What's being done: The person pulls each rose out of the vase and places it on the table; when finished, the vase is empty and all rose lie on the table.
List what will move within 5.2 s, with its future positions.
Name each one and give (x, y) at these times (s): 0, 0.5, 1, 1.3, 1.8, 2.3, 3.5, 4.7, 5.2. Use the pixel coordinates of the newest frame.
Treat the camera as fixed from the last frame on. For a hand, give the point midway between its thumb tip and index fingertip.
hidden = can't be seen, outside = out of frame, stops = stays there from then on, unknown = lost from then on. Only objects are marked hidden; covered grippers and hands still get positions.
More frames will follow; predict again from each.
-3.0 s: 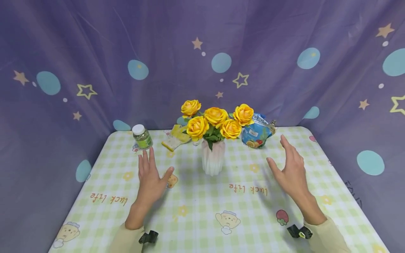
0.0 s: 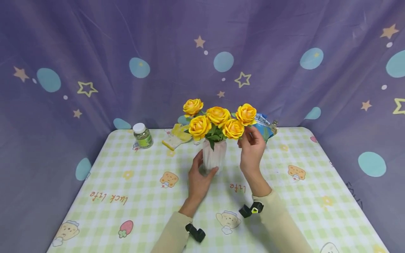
yellow rose: (246, 115) (246, 117) (253, 109) (259, 104) (272, 94) (284, 84) (318, 77) (253, 126) (242, 138)
right hand: (236, 128) (235, 130) (237, 119) (241, 114) (251, 107) (260, 97) (289, 92) (243, 138) (234, 148)

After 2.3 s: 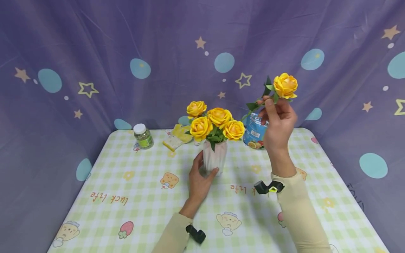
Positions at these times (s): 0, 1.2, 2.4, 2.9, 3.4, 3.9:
yellow rose: (285, 86) (319, 78) (253, 127) (243, 138) (233, 144) (231, 150)
right hand: (261, 98) (290, 93) (244, 139) (235, 149) (229, 156) (227, 160)

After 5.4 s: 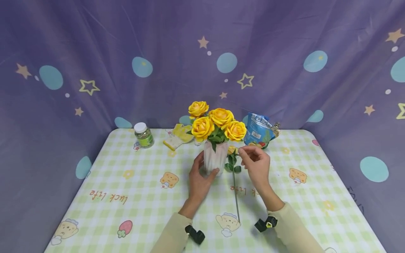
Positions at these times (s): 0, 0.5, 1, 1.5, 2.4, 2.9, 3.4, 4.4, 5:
yellow rose: (235, 131) (235, 131) (235, 131) (235, 131) (238, 130) (243, 127) (250, 124) (264, 113) (280, 103)
right hand: (236, 149) (229, 149) (225, 144) (224, 140) (224, 136) (228, 132) (233, 129) (241, 123) (252, 117)

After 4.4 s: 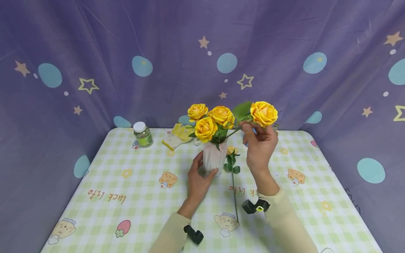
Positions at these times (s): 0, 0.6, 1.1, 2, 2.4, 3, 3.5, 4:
yellow rose: (264, 114) (280, 104) (303, 96) (328, 87) (308, 93) (284, 113) (272, 124) (260, 135)
right hand: (241, 124) (252, 118) (269, 111) (292, 107) (282, 113) (269, 132) (261, 141) (253, 151)

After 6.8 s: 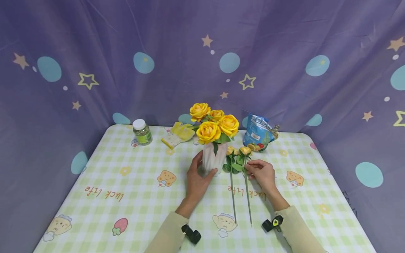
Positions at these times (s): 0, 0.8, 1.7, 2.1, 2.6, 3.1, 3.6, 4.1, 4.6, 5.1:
right hand: (241, 164) (252, 154) (258, 155) (255, 156) (248, 152) (232, 151) (222, 145) (220, 141) (219, 139) (222, 136)

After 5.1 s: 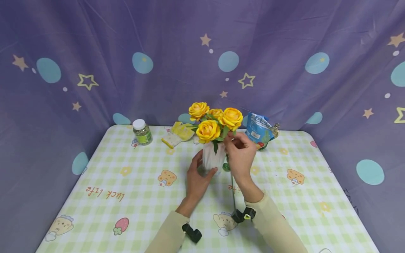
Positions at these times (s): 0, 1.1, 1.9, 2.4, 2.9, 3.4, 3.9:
yellow rose: (232, 119) (250, 103) (271, 92) (285, 85) (313, 78) (314, 81) (297, 97)
right hand: (221, 135) (231, 124) (242, 114) (253, 110) (273, 102) (277, 106) (269, 120)

